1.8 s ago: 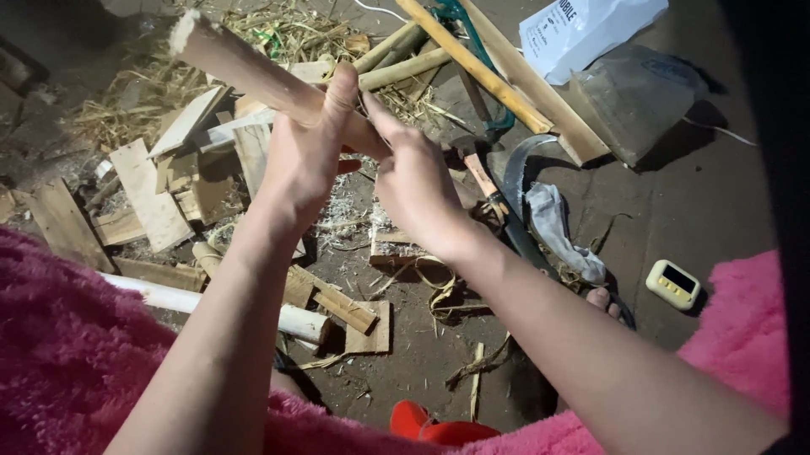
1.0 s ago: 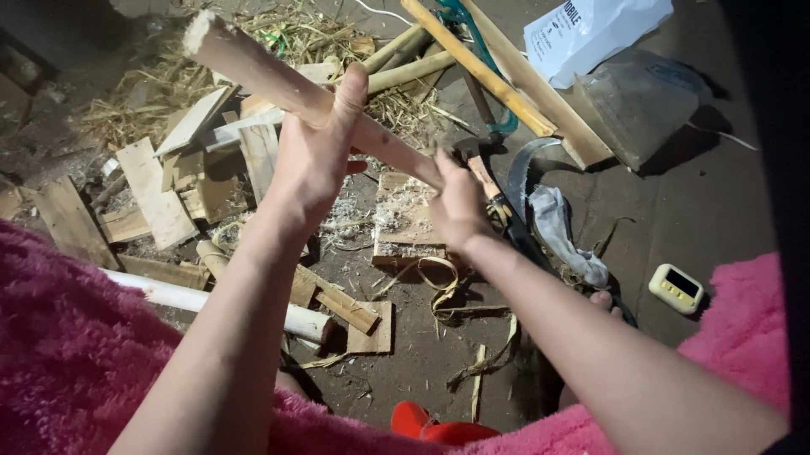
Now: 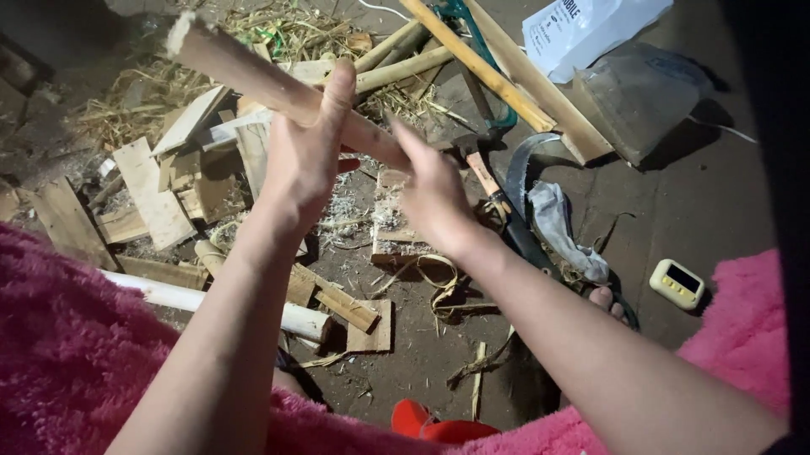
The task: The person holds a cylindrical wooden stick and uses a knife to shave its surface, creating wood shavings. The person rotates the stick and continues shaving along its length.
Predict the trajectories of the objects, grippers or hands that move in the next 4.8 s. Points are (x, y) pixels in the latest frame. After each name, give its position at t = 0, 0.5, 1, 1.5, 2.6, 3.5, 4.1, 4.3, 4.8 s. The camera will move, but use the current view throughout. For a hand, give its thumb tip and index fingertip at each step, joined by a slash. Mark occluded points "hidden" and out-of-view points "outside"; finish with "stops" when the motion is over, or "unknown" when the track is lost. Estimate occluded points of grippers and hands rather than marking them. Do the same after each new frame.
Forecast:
pale cylindrical wooden stick: (311, 106) (315, 101) (314, 103) (307, 113) (314, 122) (314, 132) (309, 134) stops
left hand: (341, 67)/(361, 127) (351, 68)/(372, 146) (344, 73)/(368, 127) (350, 86)/(342, 111) (356, 112)/(336, 112) (340, 121)/(322, 116) (339, 123)/(322, 122) (344, 124)/(323, 122) (344, 133)/(326, 129)
right hand: (417, 177)/(398, 110) (408, 164)/(377, 89) (403, 166)/(367, 87) (412, 184)/(398, 123) (448, 201)/(433, 157) (417, 169)/(402, 151) (436, 207)/(438, 165) (419, 195)/(404, 151) (424, 194)/(394, 144)

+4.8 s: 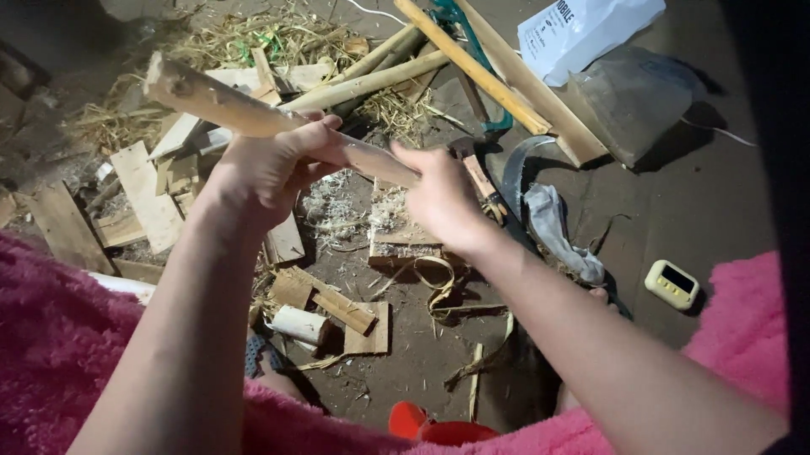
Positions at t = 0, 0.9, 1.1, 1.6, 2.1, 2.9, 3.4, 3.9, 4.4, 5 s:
pale cylindrical wooden stick: (304, 133) (304, 146) (314, 145) (312, 149) (307, 148) (309, 144) (302, 138) (301, 143) (305, 146) (316, 155)
small thin dark scraping blade: hidden hidden (478, 201) (462, 190) (457, 185) (449, 178) hidden hidden hidden hidden
left hand: (341, 135)/(323, 131) (324, 140)/(315, 131) (340, 140)/(331, 129) (338, 147)/(331, 134) (330, 143)/(312, 126) (357, 126)/(337, 119) (349, 128)/(334, 113) (348, 140)/(333, 136) (340, 142)/(334, 143) (358, 165)/(342, 150)
right hand: (421, 195)/(392, 145) (443, 189)/(419, 158) (471, 207)/(477, 198) (455, 189)/(455, 209) (443, 190)/(437, 173) (453, 198)/(426, 163) (405, 167)/(398, 143) (422, 167)/(428, 170) (464, 213)/(449, 170) (432, 182)/(428, 164)

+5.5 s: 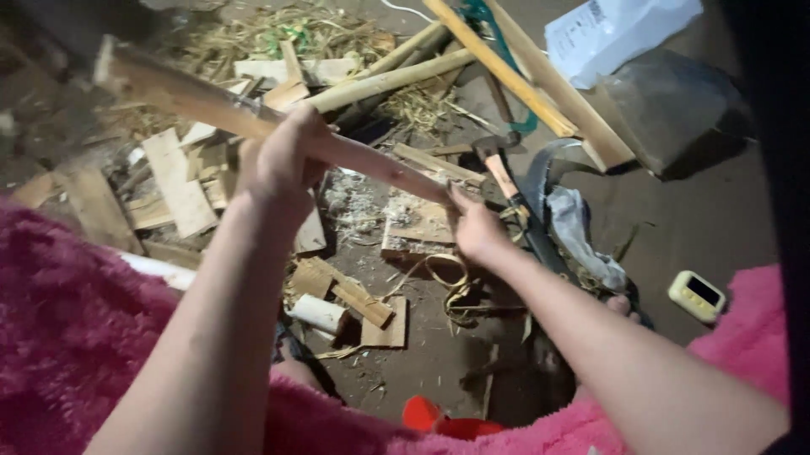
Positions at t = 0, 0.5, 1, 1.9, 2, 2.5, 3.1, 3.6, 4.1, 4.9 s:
pale cylindrical wooden stick: (289, 130) (297, 154) (305, 166) (309, 155) (308, 154) (309, 156) (308, 160) (308, 158) (308, 150) (312, 142)
small thin dark scraping blade: (451, 195) hidden hidden (377, 155) (374, 155) (361, 153) (407, 162) (440, 168) (460, 174) (396, 153)
left hand: (316, 122)/(325, 138) (344, 129)/(345, 141) (323, 133)/(332, 139) (354, 148)/(346, 135) (354, 148)/(345, 135) (333, 151)/(334, 145) (324, 136)/(330, 146) (339, 132)/(336, 154) (350, 134)/(350, 152) (357, 146)/(346, 146)
right hand: (458, 218)/(447, 180) (440, 201)/(417, 148) (427, 191)/(396, 146) (415, 190)/(379, 130) (436, 185)/(407, 139) (402, 169)/(369, 126) (435, 173)/(426, 144) (443, 192)/(447, 146) (466, 212)/(454, 164) (429, 203)/(407, 130)

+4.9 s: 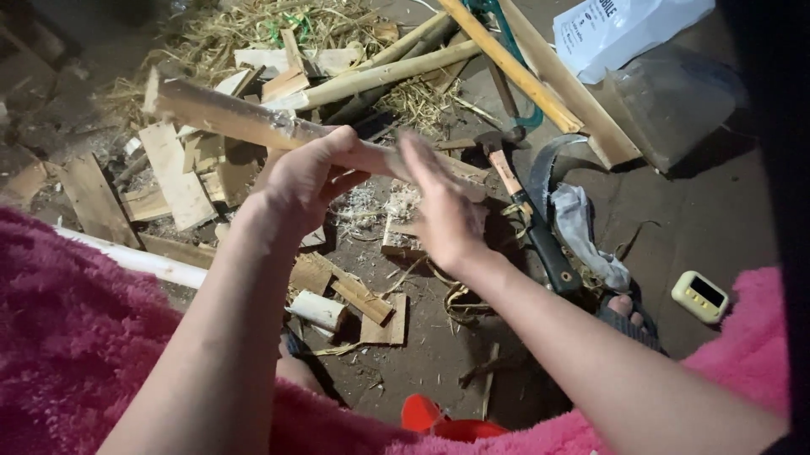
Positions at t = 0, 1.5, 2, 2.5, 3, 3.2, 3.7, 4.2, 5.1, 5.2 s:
small thin dark scraping blade: (401, 153) hidden hidden hidden hidden hidden hidden hidden (369, 136) hidden
left hand: (361, 146)/(350, 145) (381, 140)/(364, 130) (391, 142)/(370, 128) (397, 158)/(375, 136) (400, 171)/(379, 144) (401, 170)/(378, 143) (397, 171)/(375, 142) (391, 167)/(379, 151) (366, 146)/(357, 137) (370, 143)/(363, 140)
right hand: (434, 205)/(413, 130) (419, 203)/(424, 194) (409, 199)/(405, 175) (404, 195)/(408, 182) (395, 189)/(400, 176) (441, 210)/(447, 205) (447, 207)/(439, 190) (464, 217)/(455, 170) (405, 170)/(388, 108) (438, 163)/(426, 134)

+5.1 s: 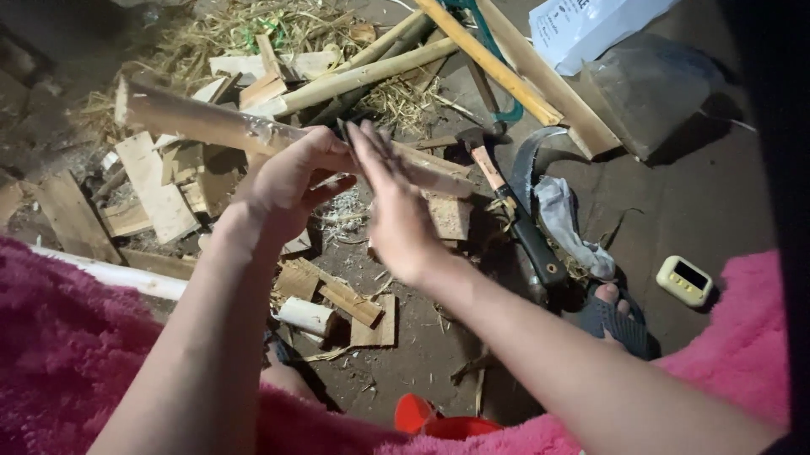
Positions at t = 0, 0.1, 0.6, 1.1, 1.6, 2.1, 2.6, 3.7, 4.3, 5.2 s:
pale cylindrical wooden stick: (295, 143) (297, 148) (304, 156) (296, 132) (301, 137) (300, 135) (296, 135) (299, 140) (294, 150) (290, 163)
small thin dark scraping blade: (348, 143) hidden hidden hidden (352, 146) (360, 142) (348, 140) hidden (434, 178) hidden
left hand: (344, 153)/(336, 144) (348, 149)/(342, 146) (343, 140)/(343, 147) (310, 101)/(307, 105) (315, 104)/(327, 120) (338, 103)/(329, 109) (331, 97)/(343, 121) (321, 102)/(293, 111) (272, 81)/(248, 82) (228, 103)/(238, 124)
right hand: (386, 175)/(365, 114) (418, 166)/(406, 138) (431, 185)/(411, 154) (392, 192)/(364, 121) (396, 193)/(364, 114) (384, 181)/(339, 120) (382, 184)/(357, 113) (406, 175)/(404, 149) (448, 215)/(438, 157) (406, 212)/(386, 146)

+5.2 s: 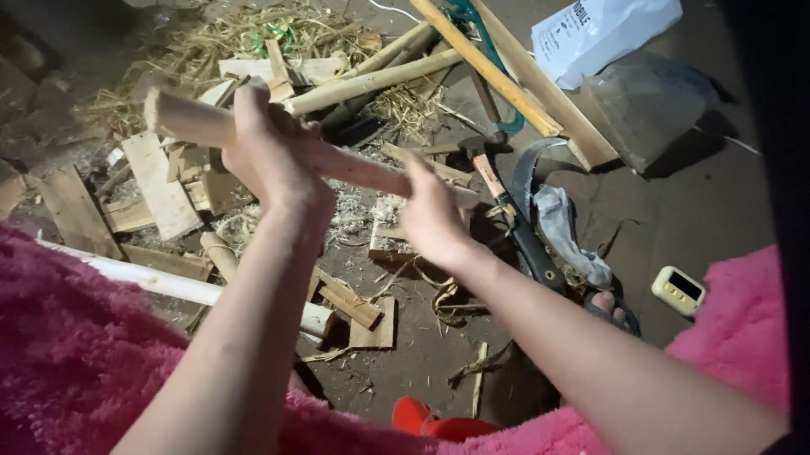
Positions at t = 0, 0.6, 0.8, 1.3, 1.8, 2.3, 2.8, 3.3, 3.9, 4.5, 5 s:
pale cylindrical wooden stick: (311, 153) (314, 152) (318, 159) (320, 154) (319, 154) (315, 157) (317, 161) (319, 159) (316, 170) (313, 155) (287, 139)
small thin dark scraping blade: hidden hidden (367, 159) (349, 152) (403, 166) (444, 177) (407, 166) (364, 153) (368, 156) (392, 155) (441, 200)
left hand: (256, 90)/(264, 112) (262, 90)/(271, 114) (256, 98)/(262, 117) (259, 92)/(268, 116) (262, 85)/(270, 106) (258, 96)/(273, 112) (256, 106)/(262, 118) (248, 103)/(258, 114) (244, 120)/(251, 133) (304, 105)/(310, 120) (293, 94)/(287, 116)
right hand: (419, 209)/(403, 143) (415, 197)/(391, 151) (416, 201)/(375, 139) (400, 198)/(350, 131) (419, 206)/(387, 142) (436, 210)/(441, 163) (454, 181)/(446, 173) (416, 196)/(377, 134) (404, 193)/(384, 139) (412, 195)/(402, 138) (439, 220)/(443, 194)

